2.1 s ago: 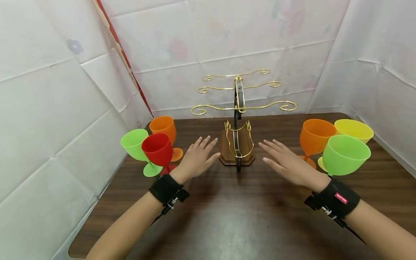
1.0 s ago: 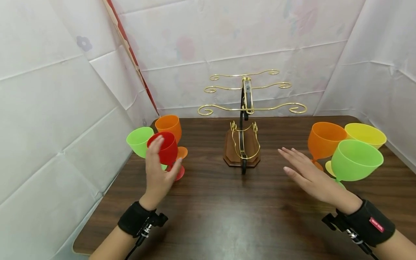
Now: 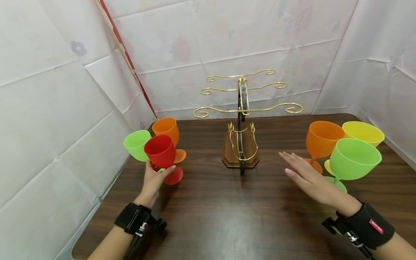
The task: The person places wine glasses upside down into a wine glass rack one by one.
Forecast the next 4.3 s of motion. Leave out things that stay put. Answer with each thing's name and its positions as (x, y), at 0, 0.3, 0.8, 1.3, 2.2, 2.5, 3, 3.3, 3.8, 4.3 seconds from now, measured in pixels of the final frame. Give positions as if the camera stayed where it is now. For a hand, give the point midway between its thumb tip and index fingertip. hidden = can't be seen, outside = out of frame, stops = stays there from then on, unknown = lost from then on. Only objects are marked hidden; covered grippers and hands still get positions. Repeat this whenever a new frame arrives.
red plastic wine glass: (162, 156) (162, 156) (163, 151) (180, 153) (238, 167) (243, 170) (246, 170) (247, 177) (246, 189) (247, 188)
left hand: (158, 160) (159, 158) (164, 153) (181, 158) (235, 171) (240, 176) (238, 178) (232, 175) (233, 178) (234, 179)

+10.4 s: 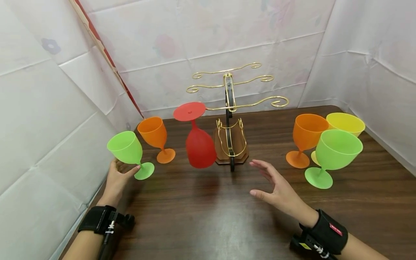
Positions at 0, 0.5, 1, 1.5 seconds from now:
green plastic wine glass: (128, 151) (128, 151) (122, 147) (138, 156)
left hand: (123, 159) (130, 155) (125, 152) (141, 161)

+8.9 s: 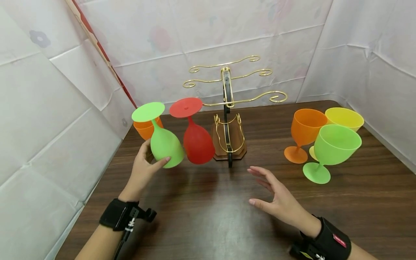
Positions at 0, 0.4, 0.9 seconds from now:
green plastic wine glass: (164, 143) (169, 129) (177, 120)
left hand: (156, 147) (163, 133) (172, 122)

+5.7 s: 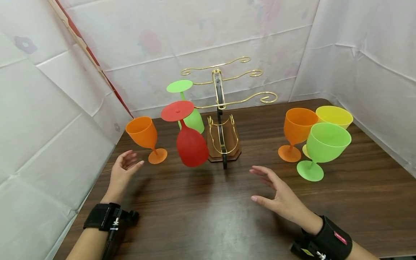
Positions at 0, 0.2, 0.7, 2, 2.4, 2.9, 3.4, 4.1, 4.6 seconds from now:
orange plastic wine glass: (145, 136) (145, 136) (145, 136) (142, 137) (146, 151) (158, 165) (186, 168) (231, 172) (240, 177)
left hand: (132, 156) (129, 155) (135, 144) (140, 141) (144, 156) (156, 171) (184, 174) (224, 178) (230, 183)
right hand: (248, 183) (249, 183) (250, 182) (254, 183) (254, 184) (253, 184) (250, 184) (240, 179) (239, 180)

